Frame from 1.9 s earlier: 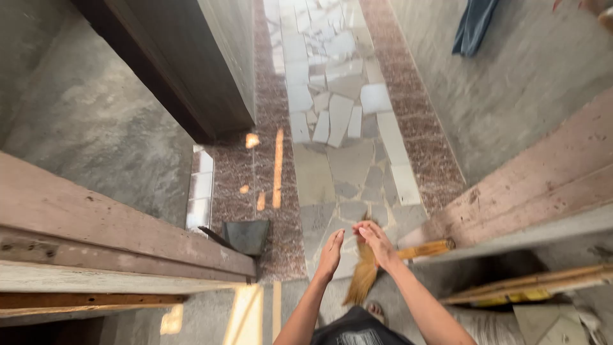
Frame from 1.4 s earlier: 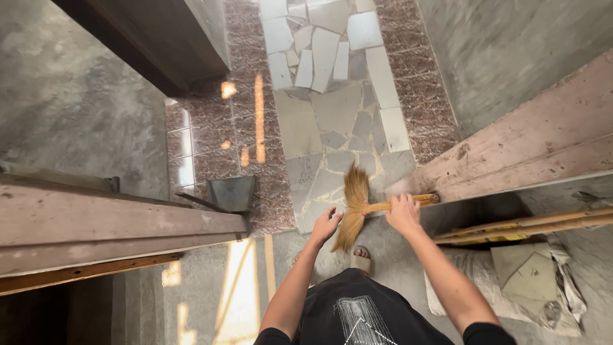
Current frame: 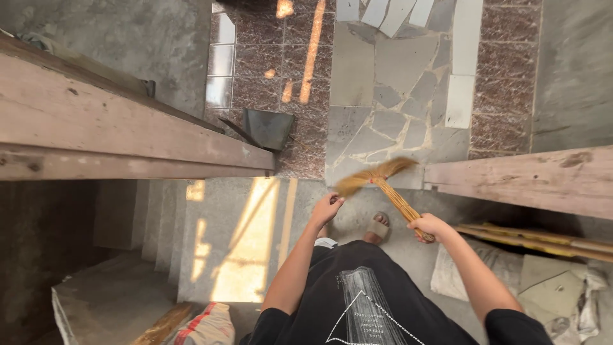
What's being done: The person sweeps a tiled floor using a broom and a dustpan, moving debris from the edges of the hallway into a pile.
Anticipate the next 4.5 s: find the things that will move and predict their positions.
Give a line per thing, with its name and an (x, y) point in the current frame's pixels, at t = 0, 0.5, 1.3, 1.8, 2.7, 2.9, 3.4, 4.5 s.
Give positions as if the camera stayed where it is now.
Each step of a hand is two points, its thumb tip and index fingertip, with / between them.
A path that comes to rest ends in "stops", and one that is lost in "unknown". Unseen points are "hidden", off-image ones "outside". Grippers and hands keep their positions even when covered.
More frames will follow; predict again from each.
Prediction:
straw broom: (382, 184) (287, 196) (342, 117) (343, 124) (361, 108) (372, 81) (434, 94) (405, 100)
left hand: (344, 198)/(337, 193) (318, 184)/(314, 180) (327, 172)/(321, 168) (332, 177)/(325, 172) (349, 149)/(340, 144) (348, 150)/(340, 145) (374, 113)/(369, 110) (340, 71)/(340, 69)
right hand: (405, 224)/(409, 226) (343, 213)/(339, 208) (379, 156)/(380, 148) (363, 138)/(361, 137) (381, 134)/(378, 132) (393, 136)/(396, 122) (423, 180)/(427, 174) (372, 113)/(380, 117)

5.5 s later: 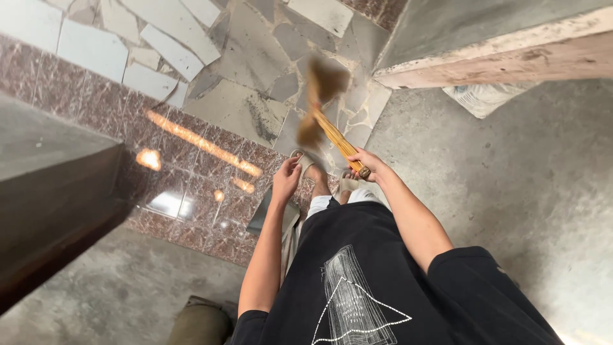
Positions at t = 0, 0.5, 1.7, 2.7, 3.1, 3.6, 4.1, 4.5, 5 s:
straw broom: (321, 117) (374, 92) outside outside outside outside outside outside outside
left hand: (300, 165)/(297, 158) (292, 150)/(288, 143) (263, 33)/(260, 29) (291, 6)/(289, 4) outside outside outside outside outside
right hand: (349, 157)/(346, 146) (359, 138)/(365, 125) (358, 77)/(373, 61) (358, 5)/outside (381, 4)/outside outside outside (374, 26)/(391, 9) (322, 12)/outside

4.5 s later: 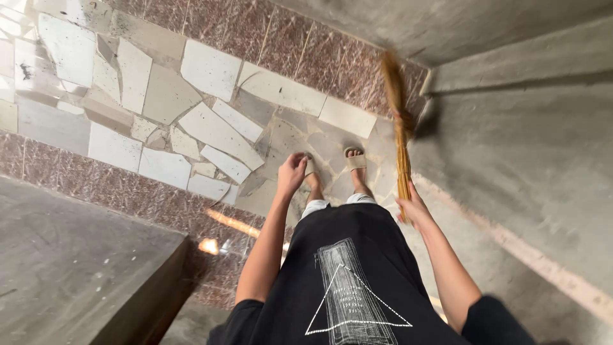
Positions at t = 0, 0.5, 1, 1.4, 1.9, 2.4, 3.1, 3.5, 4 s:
straw broom: (399, 129) (313, 132) (356, 140) (393, 113) (327, 79) (362, 81) (323, 98) (273, 88) (231, 162)
left hand: (305, 159)/(302, 154) (275, 161)/(274, 156) (287, 161)/(286, 156) (287, 153)/(285, 147) (288, 166)/(285, 163) (297, 194)/(293, 191) (272, 188)/(269, 185) (281, 207)/(279, 205) (276, 210)/(273, 207)
right hand: (396, 199)/(409, 179) (353, 197)/(352, 177) (358, 171)/(372, 159) (385, 177)/(397, 160) (358, 119)/(355, 105) (362, 127)/(363, 112) (368, 156)/(371, 132) (306, 118)/(307, 103) (317, 140)/(295, 126)

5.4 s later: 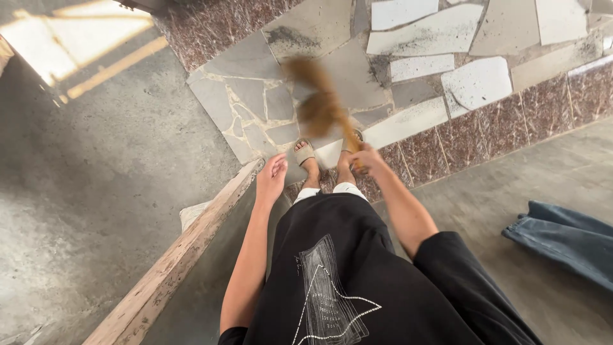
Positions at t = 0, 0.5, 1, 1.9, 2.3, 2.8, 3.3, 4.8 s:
straw broom: (330, 103) (256, 116) (246, 64) outside outside outside outside outside
gray metal dustpan with long handle: outside outside outside outside outside outside outside (190, 76)
left hand: (285, 164)/(283, 155) (277, 151)/(275, 142) (223, 118)/(221, 110) (208, 94)/(204, 87) (228, 54)/(224, 49) (158, 30)/(150, 25) outside (107, 86)/(113, 95)
right hand: (351, 156)/(354, 145) (329, 182)/(325, 156) (278, 94)/(281, 84) (309, 57)/(313, 45) (318, 77)/(320, 60) (298, 7)/(304, 1) outside outside

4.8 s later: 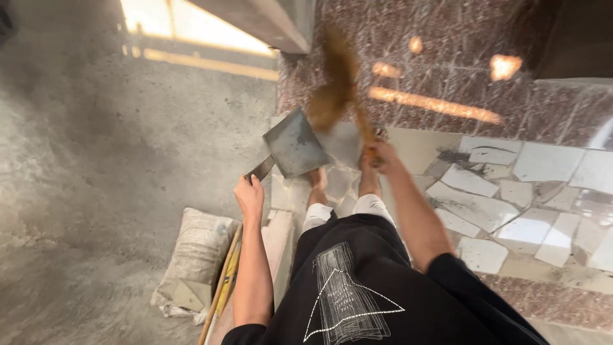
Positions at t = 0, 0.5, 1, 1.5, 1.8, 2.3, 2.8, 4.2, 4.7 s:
straw broom: (352, 98) (296, 123) (326, 142) (395, 116) (352, 92) (372, 50) (412, 42) outside outside
gray metal dustpan with long handle: (293, 145) (267, 139) (268, 138) (262, 147) (289, 123) (305, 89) (305, 92) (296, 72) (296, 72)
left hand: (254, 175)/(252, 180) (224, 189)/(221, 187) (213, 188)/(210, 187) (220, 179)/(217, 178) (247, 145)/(243, 149) (275, 98)/(272, 101) (279, 97)/(263, 84) (486, 19)/outside outside
right hand: (370, 139)/(369, 132) (327, 186)/(334, 169) (356, 220)/(363, 197) (377, 178)/(392, 161) (368, 182)/(377, 162) (380, 138)/(388, 117) (416, 105)/(419, 96) (477, 40)/(475, 36) (525, 27)/(519, 32)

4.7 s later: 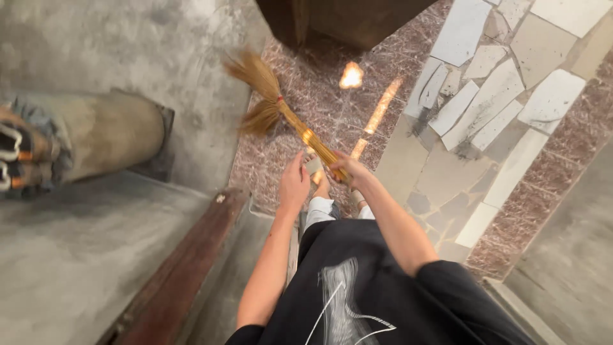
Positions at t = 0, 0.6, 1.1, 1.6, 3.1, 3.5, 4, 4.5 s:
straw broom: (285, 110) (339, 104) (432, 109) (477, 105) (430, 270) (458, 206) (467, 270) (474, 241)
left hand: (303, 167)/(301, 151) (362, 150)/(362, 134) (351, 159)/(346, 143) (420, 130)/(421, 111) (480, 121)/(481, 120) (488, 159)/(490, 154) (506, 173)/(505, 170) (541, 186)/(541, 181)
right hand: (333, 166)/(333, 150) (361, 182)/(362, 166) (423, 198)/(430, 178) (429, 173)/(452, 163) (382, 241)/(387, 263) (415, 204)/(417, 201) (402, 283)/(402, 289) (445, 234)/(439, 233)

